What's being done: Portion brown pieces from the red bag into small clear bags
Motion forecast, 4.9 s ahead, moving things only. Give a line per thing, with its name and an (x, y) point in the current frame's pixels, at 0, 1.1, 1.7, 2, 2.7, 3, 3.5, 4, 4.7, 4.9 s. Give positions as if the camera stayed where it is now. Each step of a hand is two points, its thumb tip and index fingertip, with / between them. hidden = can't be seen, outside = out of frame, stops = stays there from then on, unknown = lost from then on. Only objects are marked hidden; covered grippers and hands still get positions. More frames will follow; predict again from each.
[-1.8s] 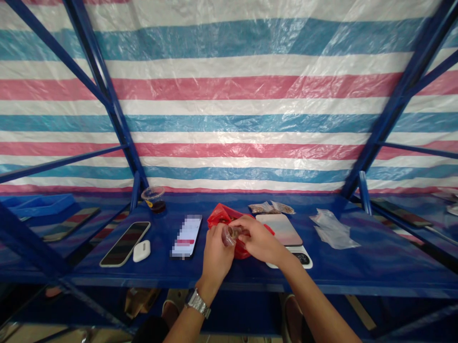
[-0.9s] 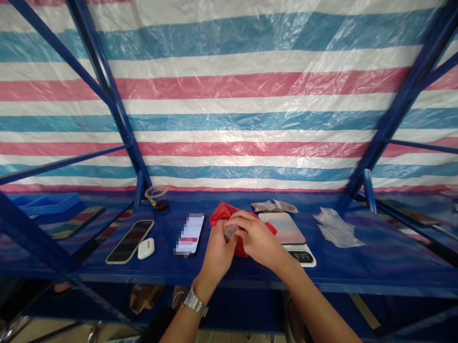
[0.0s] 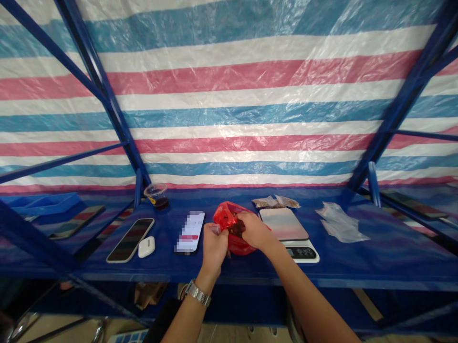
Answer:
small clear zip bag: hidden (213, 227) (228, 228) (229, 227) (221, 226) (229, 221) (257, 222) (285, 220) (301, 223) (302, 223)
right hand: (247, 230)/(233, 224) (249, 231)/(235, 221) (241, 227)/(223, 222) (236, 223)/(221, 223) (226, 230)/(221, 228) (241, 217)/(234, 220) (253, 214)/(244, 203) (272, 208)/(270, 198) (288, 203)/(283, 202) (267, 223)/(263, 219)

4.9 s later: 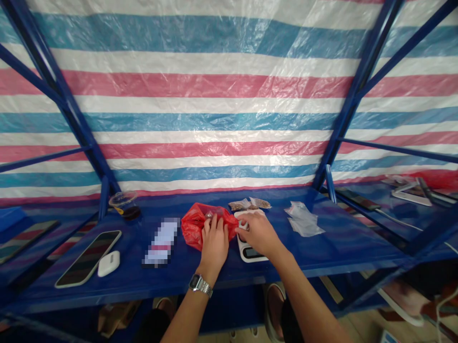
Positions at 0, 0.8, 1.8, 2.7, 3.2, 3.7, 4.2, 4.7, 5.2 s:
small clear zip bag: (244, 225) (244, 225) (210, 224) (200, 235) (203, 239) stops
left hand: (225, 226)/(226, 220) (226, 235)/(231, 224) (212, 224)/(215, 218) (212, 225)/(225, 234) (212, 226)/(228, 235) (210, 225)/(231, 235) (211, 231)/(227, 234) (212, 233)/(228, 234) (216, 232)/(228, 236)
right hand: (238, 226)/(235, 222) (268, 211)/(265, 209) (219, 206)/(220, 203) (214, 219)/(210, 224) (215, 221)/(210, 226) (216, 220)/(210, 225) (215, 219)/(209, 220) (214, 222)/(208, 226) (215, 221)/(211, 223)

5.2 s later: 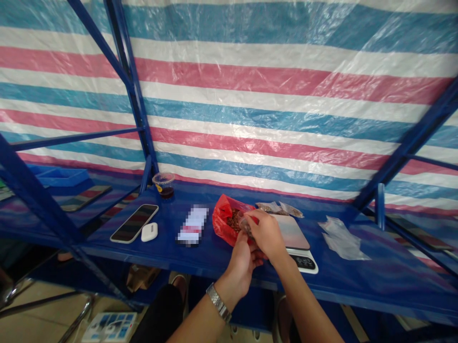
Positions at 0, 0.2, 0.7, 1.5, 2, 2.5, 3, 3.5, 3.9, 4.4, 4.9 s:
small clear zip bag: (248, 229) (248, 223) (252, 215) (230, 233) (228, 239) (227, 234) (226, 229) (230, 228) (232, 226) (236, 223) (236, 211)
small clear scoop cup: hidden hidden hidden hidden (242, 227) (237, 228) (242, 222) (244, 217) (243, 218) (245, 216) (244, 205)
left hand: (248, 227)/(258, 234) (246, 223)/(243, 217) (249, 218)/(248, 205) (223, 223)/(226, 232) (226, 224)/(230, 228) unknown
right hand: (248, 217)/(242, 218) (254, 214)/(250, 207) (259, 212)/(256, 210) (245, 220)/(241, 212) (247, 230)/(236, 222) (246, 232)/(233, 225) (245, 229)/(236, 219) (248, 222)/(241, 214) (243, 222)/(238, 216) (241, 221)/(240, 214) (246, 207)/(242, 202)

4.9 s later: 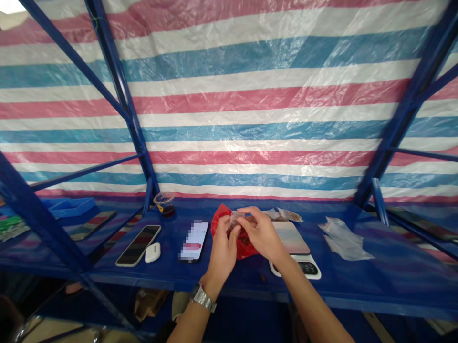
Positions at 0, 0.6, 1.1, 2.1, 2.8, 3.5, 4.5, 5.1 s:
small clear zip bag: (232, 223) (236, 225) (231, 222) (218, 218) (238, 226) (266, 225) (291, 233) (291, 233)
small clear scoop cup: (238, 216) (244, 219) (245, 215) (240, 229) stops
left hand: (237, 225)/(235, 219) (246, 228)/(243, 217) (239, 226)/(236, 213) (225, 219)/(218, 206) (238, 230)/(239, 211) (270, 239)/(255, 212) (228, 228)/(231, 226) (223, 236)/(227, 231)
right hand: (240, 218)/(236, 214) (248, 221)/(238, 217) (250, 221)/(241, 206) (262, 264)/(261, 270) (242, 230)/(242, 221) (278, 225)/(277, 226) (255, 238)/(255, 238) (264, 226)/(256, 220)

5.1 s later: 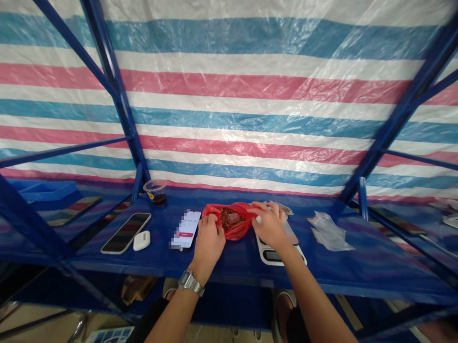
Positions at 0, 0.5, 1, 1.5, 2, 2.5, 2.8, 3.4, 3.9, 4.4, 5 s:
small clear zip bag: (286, 226) (286, 226) (278, 220) (236, 217) (231, 221) (233, 225) (236, 227) (238, 229) (233, 224) (233, 227) (235, 223)
left hand: (216, 227)/(221, 222) (241, 233)/(247, 240) (261, 237)/(266, 233) (239, 214)/(241, 215) (234, 217)/(241, 220) (231, 219)/(243, 224) unknown
right hand: (257, 218)/(249, 212) (298, 214)/(294, 211) (282, 209)/(278, 211) (239, 203)/(238, 196) (231, 206)/(229, 202) (232, 211)/(230, 208) (236, 212)/(234, 209) (236, 213)/(234, 210) (233, 214)/(231, 212) (231, 215)/(228, 213) (235, 211)/(233, 208)

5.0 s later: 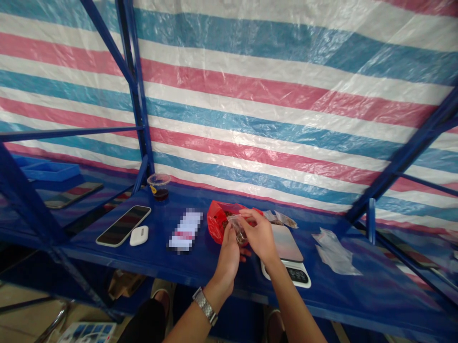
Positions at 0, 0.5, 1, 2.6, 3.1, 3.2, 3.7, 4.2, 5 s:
small clear zip bag: (238, 229) (255, 225) (277, 238) (269, 227) (212, 229) (212, 234) (218, 235) (224, 234) (233, 232)
right hand: (240, 217)/(238, 213) (265, 222)/(265, 214) (297, 233)/(294, 226) (282, 224)/(282, 218) (240, 219)/(235, 216) (239, 223)/(233, 219) (234, 227)/(227, 224) (238, 239)/(229, 233) (247, 228)/(241, 219)

